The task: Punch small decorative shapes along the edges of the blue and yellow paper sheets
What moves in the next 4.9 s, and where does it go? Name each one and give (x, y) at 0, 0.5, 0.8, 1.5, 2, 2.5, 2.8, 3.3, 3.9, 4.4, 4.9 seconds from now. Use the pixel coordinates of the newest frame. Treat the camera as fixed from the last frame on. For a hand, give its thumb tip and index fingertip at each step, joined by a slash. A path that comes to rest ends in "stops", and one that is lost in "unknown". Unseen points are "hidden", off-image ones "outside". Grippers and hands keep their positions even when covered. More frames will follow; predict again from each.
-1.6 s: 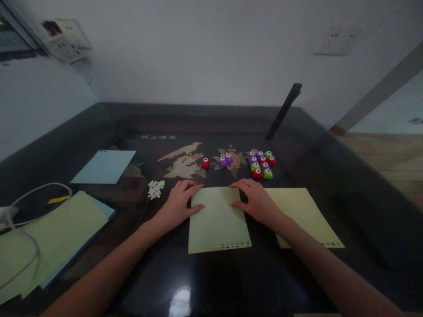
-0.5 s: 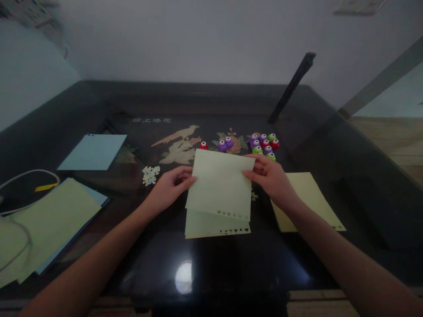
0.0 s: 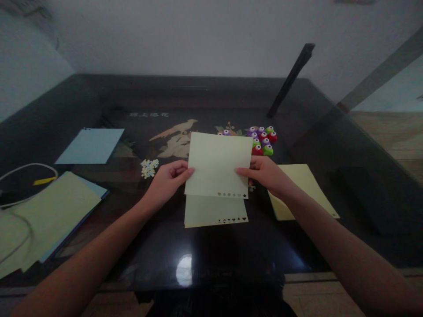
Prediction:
pale green paper sheet with punched edge: (219, 166) (264, 151) (279, 147) (278, 145) (287, 137) (280, 134) (277, 135) (275, 134) (272, 137) (267, 141) (267, 141)
purple craft punch: (220, 134) (220, 134) (220, 134) (226, 136) (248, 158) (252, 173) stops
left hand: (195, 171)/(194, 175) (195, 172)/(198, 173) (206, 159)/(211, 157) (227, 143)/(224, 137) (246, 160)/(243, 158) (255, 184)/(247, 171) (254, 181)/(247, 173) (254, 179)/(248, 176) (255, 178)/(248, 175) (255, 178)/(250, 179) (255, 179)/(248, 180)
right hand: (235, 171)/(233, 170) (276, 162)/(278, 164) (288, 156)/(289, 161) (294, 155)/(291, 158) (296, 152)/(294, 156) (286, 155)/(288, 157) (282, 156)/(284, 158) (282, 157)/(285, 158) (280, 157)/(283, 160) (278, 159)/(277, 158) (276, 160)/(276, 159)

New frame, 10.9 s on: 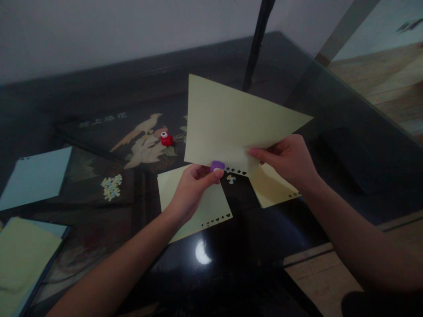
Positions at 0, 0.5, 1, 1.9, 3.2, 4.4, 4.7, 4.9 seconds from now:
pale green paper sheet with punched edge: (232, 124) (232, 124) (232, 124) (231, 124) (231, 125) (256, 137) (250, 141) (250, 141)
purple craft punch: (217, 167) (218, 168) (218, 167) (218, 168) (218, 169) (232, 174) (232, 175) (233, 177)
left hand: (224, 170)/(217, 170) (224, 171)/(218, 169) (224, 170)/(218, 171) (224, 171)/(219, 169) (225, 172)/(219, 171) (241, 174)/(233, 177) (242, 177)/(237, 178) (243, 178)/(238, 178)
right hand: (246, 151)/(247, 151) (245, 152)/(248, 152) (244, 152)/(248, 152) (245, 152)/(246, 150) (247, 153)/(249, 153) (267, 163)/(264, 160) stops

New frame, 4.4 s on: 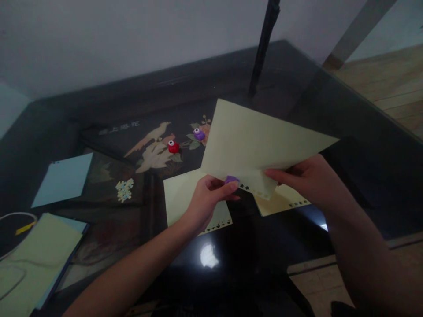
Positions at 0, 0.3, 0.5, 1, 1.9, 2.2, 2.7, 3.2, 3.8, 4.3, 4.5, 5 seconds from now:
pale green paper sheet with punched edge: (254, 148) (250, 151) (251, 151) (254, 148) (269, 132) (276, 127) (339, 98) (323, 150) (298, 175) (300, 179) (298, 180) (306, 180)
purple craft punch: (231, 182) (231, 184) (233, 185) (234, 188) (234, 194) (234, 191) (230, 183) (225, 182) (216, 172) (237, 145) (246, 123) (255, 127)
left hand: (239, 183)/(232, 186) (240, 186)/(236, 186) (241, 187)/(237, 187) (243, 193)/(235, 187) (237, 207)/(242, 178) (239, 202)/(239, 180) (238, 191)/(238, 174) (232, 184)/(233, 176) (219, 177)/(217, 167) (242, 153)/(240, 135) (249, 127)/(249, 118) (256, 130)/(253, 126)
right hand: (264, 173)/(262, 170) (262, 175)/(259, 170) (262, 175)/(261, 171) (263, 170)/(267, 173) (271, 160)/(274, 161) (274, 157)/(280, 159) (327, 130)/(324, 126) (335, 158)/(333, 148) (313, 172)/(307, 163) (311, 173)/(302, 167) stops

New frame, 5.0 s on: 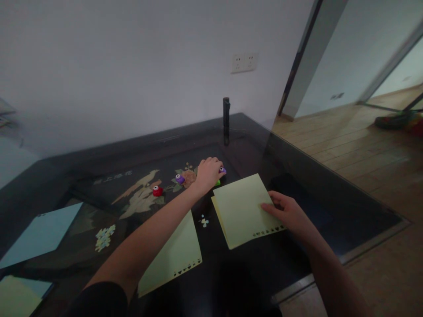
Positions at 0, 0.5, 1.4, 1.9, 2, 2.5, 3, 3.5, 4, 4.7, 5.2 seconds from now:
pale green paper sheet with punched edge: (246, 209) (246, 208) (243, 208) (241, 212) (240, 213) (245, 219) stops
left hand: (224, 172)/(222, 170) (222, 173)/(220, 170) (212, 193)/(216, 193) (212, 196)/(215, 198) (211, 197)/(214, 198) (212, 196)/(214, 197) (216, 203)/(220, 196) (218, 206)/(223, 199) (191, 201)/(196, 196) (160, 235)/(158, 213) (161, 237)/(160, 215)
right hand: (260, 205)/(257, 202) (260, 205)/(257, 202) (257, 203)/(258, 194) (256, 206)/(256, 190) (257, 206)/(256, 192) (260, 200)/(261, 194) (240, 184)/(238, 186) (242, 190)/(242, 190) (236, 184)/(239, 187) (190, 222)/(185, 201) (189, 217)/(184, 208)

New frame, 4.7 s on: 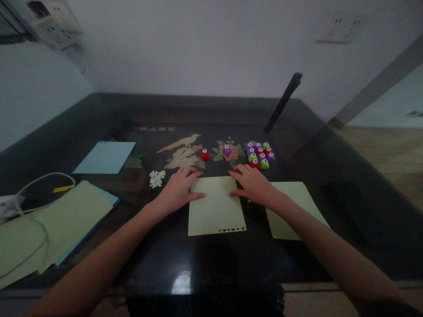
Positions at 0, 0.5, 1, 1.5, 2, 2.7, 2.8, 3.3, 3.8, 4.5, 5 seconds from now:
pale green paper sheet with punched edge: (215, 204) (215, 206) (216, 201) (225, 209) (216, 201) (215, 186) (218, 185) (228, 183) stops
purple craft punch: (227, 150) (227, 150) (227, 150) (227, 150) (227, 150) (235, 146) (245, 153) (266, 189) (259, 193) stops
left hand: (203, 194)/(203, 174) (202, 196)/(203, 177) (204, 186)/(203, 176) (207, 197)/(209, 195) (204, 195)/(206, 195) (205, 190)/(208, 186) (207, 189)/(210, 184) (213, 188)/(212, 184) (210, 187)/(209, 184) (211, 189)/(210, 185) (212, 191)/(210, 188)
right hand: (230, 193)/(228, 172) (232, 188)/(229, 179) (232, 177)/(235, 176) (233, 176)/(235, 175) (229, 150)/(230, 153) (232, 151)/(233, 147) (239, 157)/(242, 151) (259, 197)/(260, 183) (260, 195)/(255, 186) (255, 196)/(252, 191) (254, 198)/(255, 191)

